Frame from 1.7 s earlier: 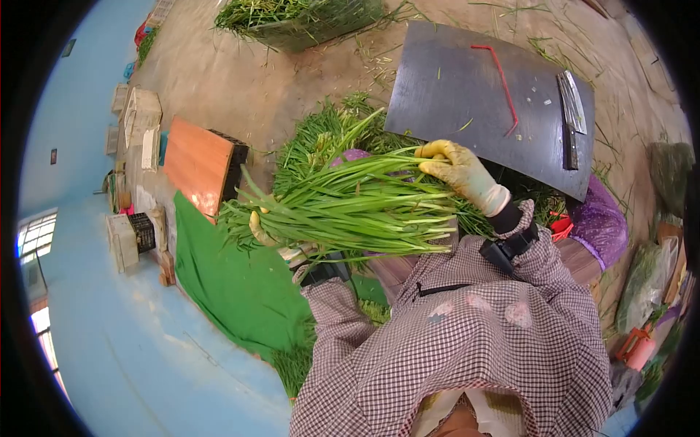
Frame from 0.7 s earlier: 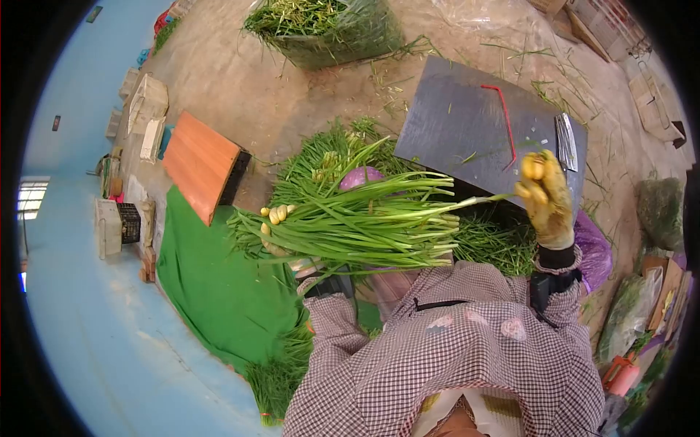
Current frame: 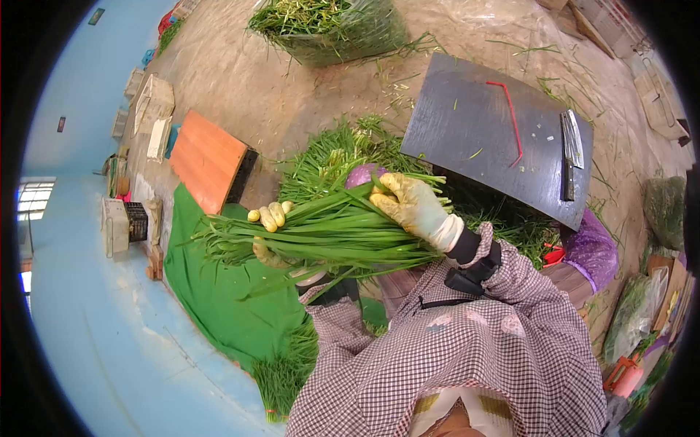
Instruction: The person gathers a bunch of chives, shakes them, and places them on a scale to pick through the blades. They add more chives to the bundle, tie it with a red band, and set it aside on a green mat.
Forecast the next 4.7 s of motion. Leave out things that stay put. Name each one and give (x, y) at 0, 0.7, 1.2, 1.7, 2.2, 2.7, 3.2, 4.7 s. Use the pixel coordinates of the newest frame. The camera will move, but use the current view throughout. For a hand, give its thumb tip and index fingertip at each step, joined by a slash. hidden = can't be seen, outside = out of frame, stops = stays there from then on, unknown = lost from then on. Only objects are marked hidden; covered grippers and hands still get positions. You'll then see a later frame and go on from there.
bunch of green chives: (330, 229) (362, 222) (366, 222) (360, 223) (367, 224) (367, 223) (368, 225) (357, 225)
left hand: (260, 238)/(255, 215) (273, 226)/(268, 207) (273, 228)/(270, 211) (265, 231)/(259, 211) (272, 228)/(267, 213) (273, 230)/(270, 210) (274, 230)/(272, 211) (270, 230)/(264, 211)
right hand: (373, 197)/(375, 192) (455, 205)/(458, 194) (490, 221)/(497, 215) (419, 195)/(431, 188) (495, 225)/(503, 221) (444, 208)/(434, 204) (501, 233)/(506, 219) (407, 220)/(392, 211)

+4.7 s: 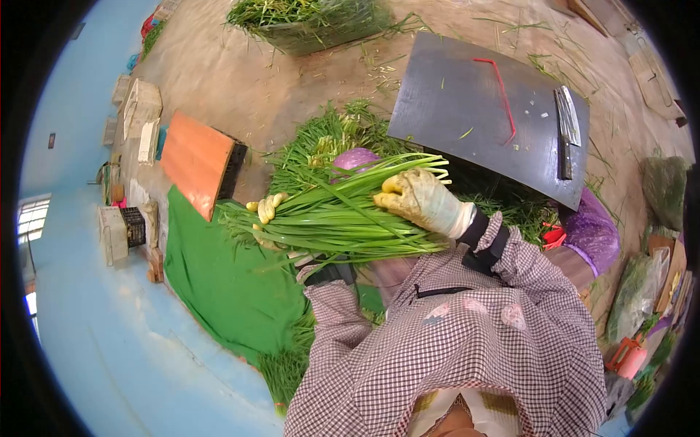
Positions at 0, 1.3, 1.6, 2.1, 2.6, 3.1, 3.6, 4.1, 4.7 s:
bunch of green chives: (345, 214) (360, 213) (360, 209) (364, 205) (365, 206) (363, 206) (356, 206) (367, 207) (359, 198)
left hand: (257, 226)/(249, 207) (270, 224)/(265, 205) (274, 227)/(270, 210) (274, 223)/(273, 205) (278, 231)/(273, 208) (273, 233)/(270, 208) (268, 237)/(264, 212) (277, 217)/(296, 215) (271, 231)/(292, 214)
right hand: (395, 207)/(380, 198) (421, 207)/(408, 191) (505, 181)/(488, 184) (431, 193)/(418, 184) (450, 184)/(442, 162) (468, 224)/(469, 206) (434, 205)/(433, 200) (467, 228)/(457, 200) (477, 193)/(482, 191)

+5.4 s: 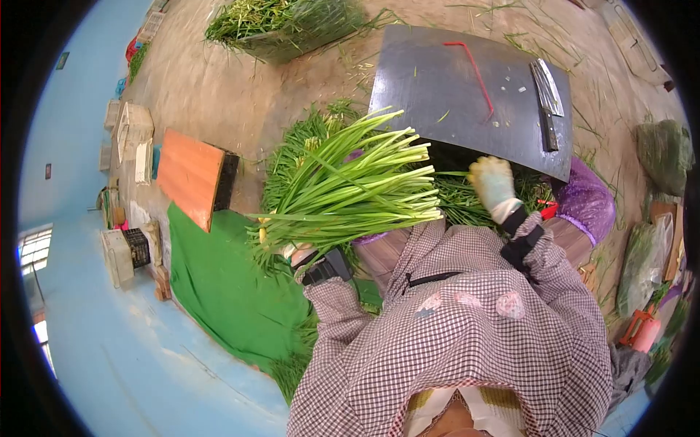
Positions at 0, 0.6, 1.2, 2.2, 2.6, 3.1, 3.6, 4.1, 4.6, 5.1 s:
left hand: (267, 224)/(282, 210) (260, 230)/(262, 216) (260, 227)/(265, 212) (259, 224)/(264, 211) (262, 227)/(269, 212) (266, 225)/(273, 210) (269, 224)/(275, 209) (258, 224)/(263, 209) (263, 223)/(267, 207) (260, 225)/(263, 211)
right hand: (470, 176)/(477, 175) (413, 174)/(410, 180) (413, 180)/(423, 165) (438, 155)/(432, 158) (503, 206)/(515, 199) (419, 181)/(418, 177) (489, 176)/(494, 174) (422, 175)/(409, 169) (449, 196)/(429, 189) (494, 198)/(496, 182)

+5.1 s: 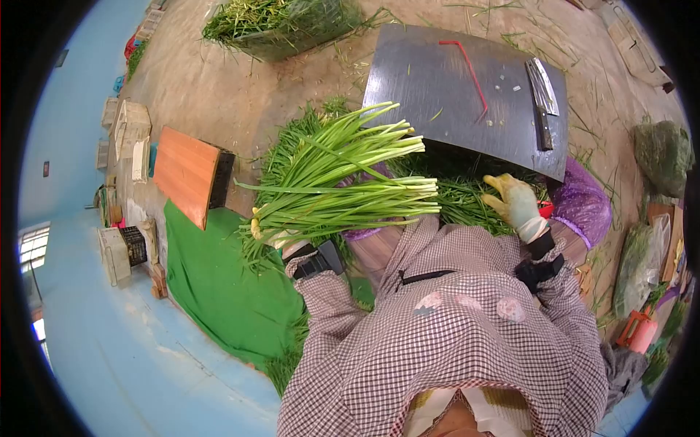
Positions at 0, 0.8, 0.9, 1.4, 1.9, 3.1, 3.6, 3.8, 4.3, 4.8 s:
right hand: (487, 197)/(489, 181) (444, 148)/(440, 152) (466, 149)/(459, 159) (416, 191)/(406, 182) (422, 181)/(418, 175) (363, 235)/(358, 236) (416, 192)/(406, 176) (410, 169)/(398, 162) (486, 177)/(473, 174) (379, 278)/(368, 274)

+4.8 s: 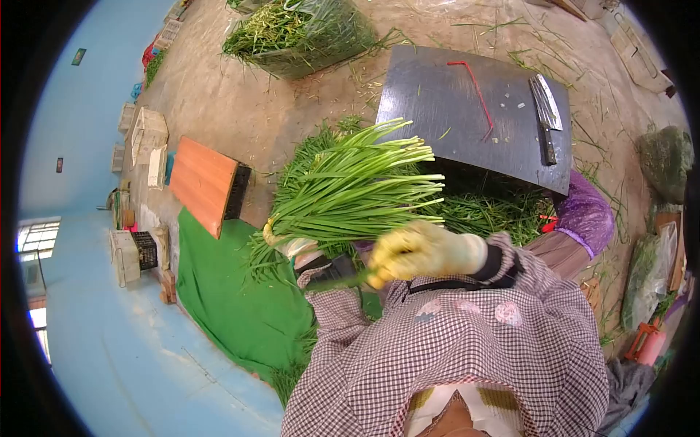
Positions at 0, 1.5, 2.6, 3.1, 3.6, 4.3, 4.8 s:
right hand: (387, 276)/(377, 274) (427, 203)/(418, 199) (483, 210)/(492, 198) (438, 202)/(435, 198) (412, 223)/(416, 219) (377, 171)/(389, 171) (408, 243)/(410, 238)

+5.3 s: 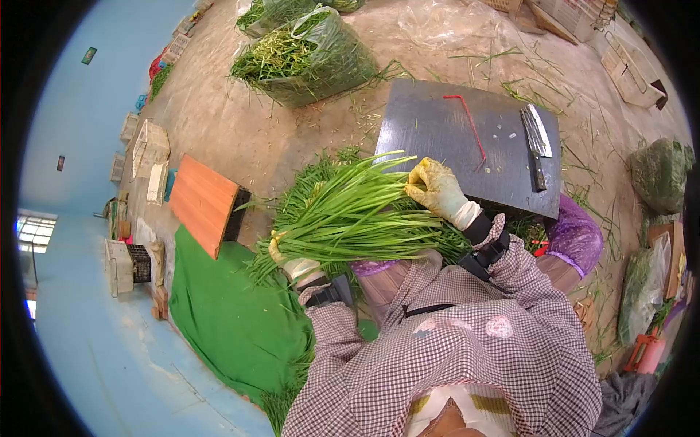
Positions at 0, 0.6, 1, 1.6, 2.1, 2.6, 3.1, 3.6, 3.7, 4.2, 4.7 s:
single chive blade: hidden hidden hidden (438, 174) (460, 180) stops
right hand: (408, 190)/(416, 183) (453, 195)/(459, 185) (452, 184)/(451, 190) (449, 202)/(456, 204) (406, 228)/(409, 221) (417, 196)/(413, 200) (421, 211)/(419, 205) (433, 208)/(425, 206) (424, 221)/(413, 217) (415, 225)/(408, 214) (410, 233)/(396, 227)

